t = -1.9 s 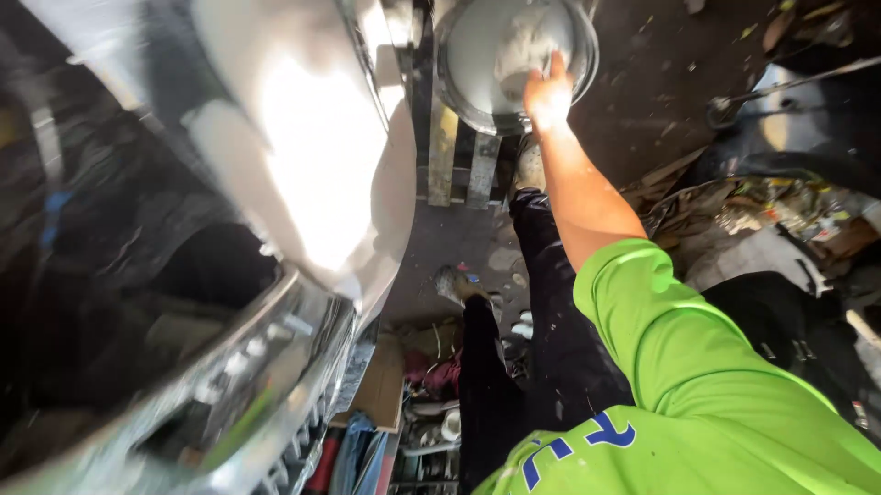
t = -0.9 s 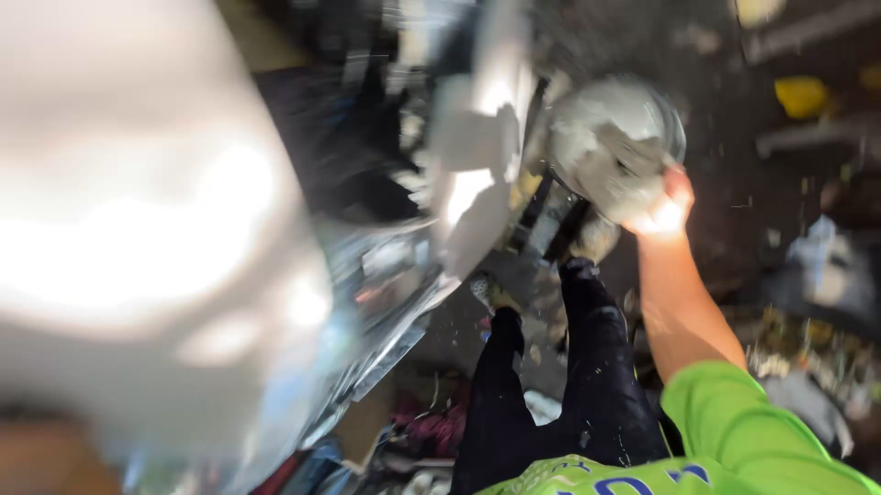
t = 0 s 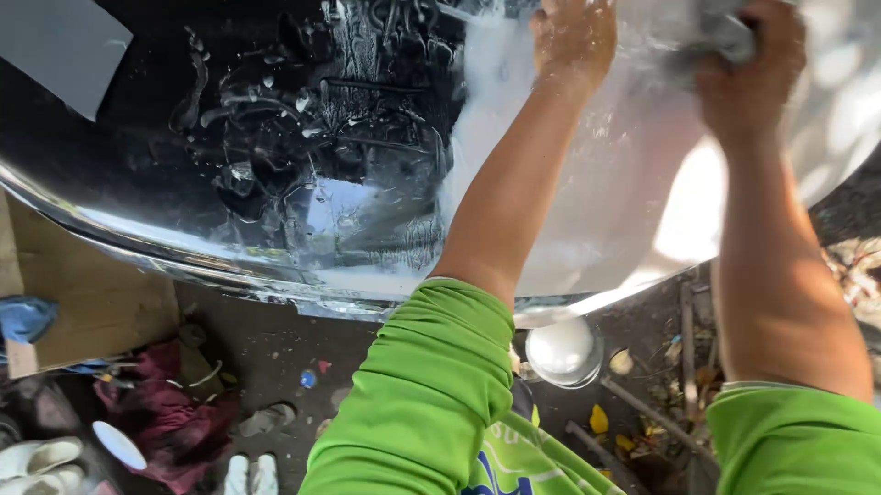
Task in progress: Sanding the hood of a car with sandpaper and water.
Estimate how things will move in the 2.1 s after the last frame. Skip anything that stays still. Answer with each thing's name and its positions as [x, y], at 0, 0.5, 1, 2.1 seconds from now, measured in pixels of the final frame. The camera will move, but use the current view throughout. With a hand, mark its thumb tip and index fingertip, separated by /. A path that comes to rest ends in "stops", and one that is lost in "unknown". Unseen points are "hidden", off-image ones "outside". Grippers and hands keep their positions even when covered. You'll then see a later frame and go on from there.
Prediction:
wet gray-white rag: [709, 48] [780, 64] [790, 67] [804, 79]
left hand: [594, 26]/outside [548, 20]/[541, 13] [584, 55]/[599, 28] [607, 82]/[636, 43]
right hand: [722, 69]/[738, 17] [784, 92]/[822, 47] [800, 94]/[837, 42] [840, 91]/[859, 57]

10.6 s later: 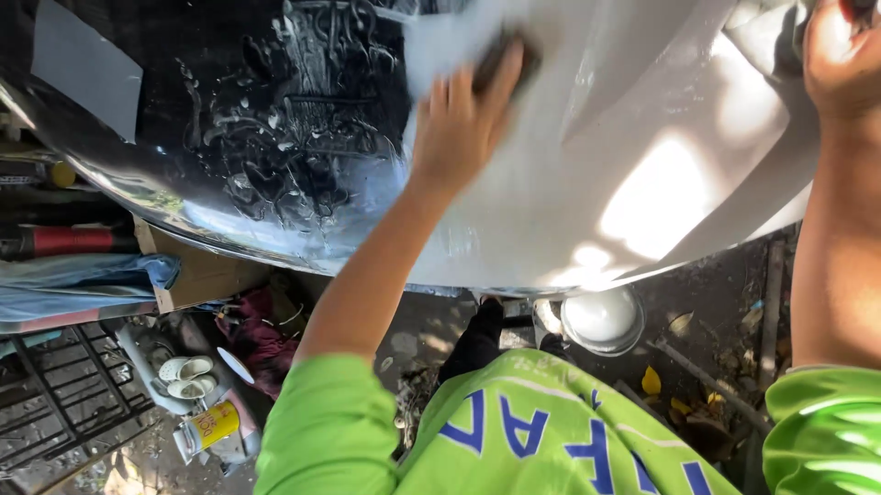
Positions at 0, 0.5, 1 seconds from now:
dark sanding block: [507, 63] [515, 24] [491, 22]
left hand: [503, 110]/[511, 61] [511, 116]/[523, 61] [492, 77]/[484, 25]

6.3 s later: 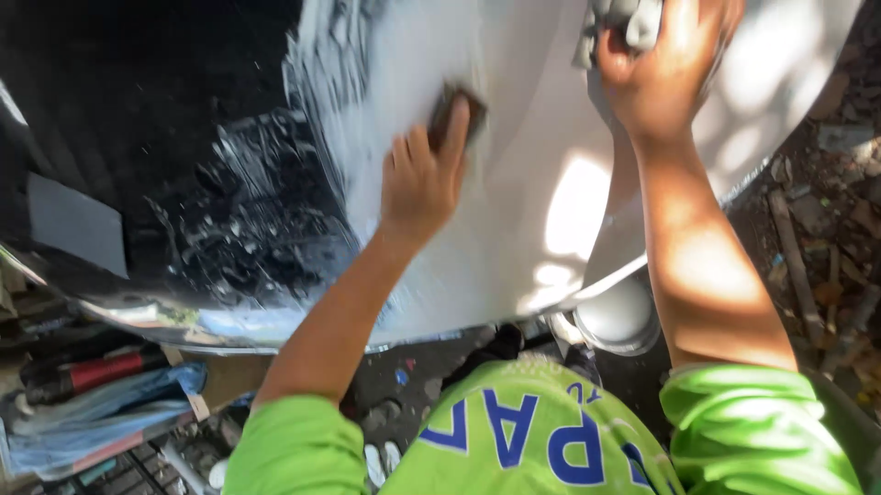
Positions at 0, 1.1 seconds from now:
dark sanding block: [457, 118] [468, 143]
left hand: [444, 97]/[444, 47] [479, 170]/[467, 120]

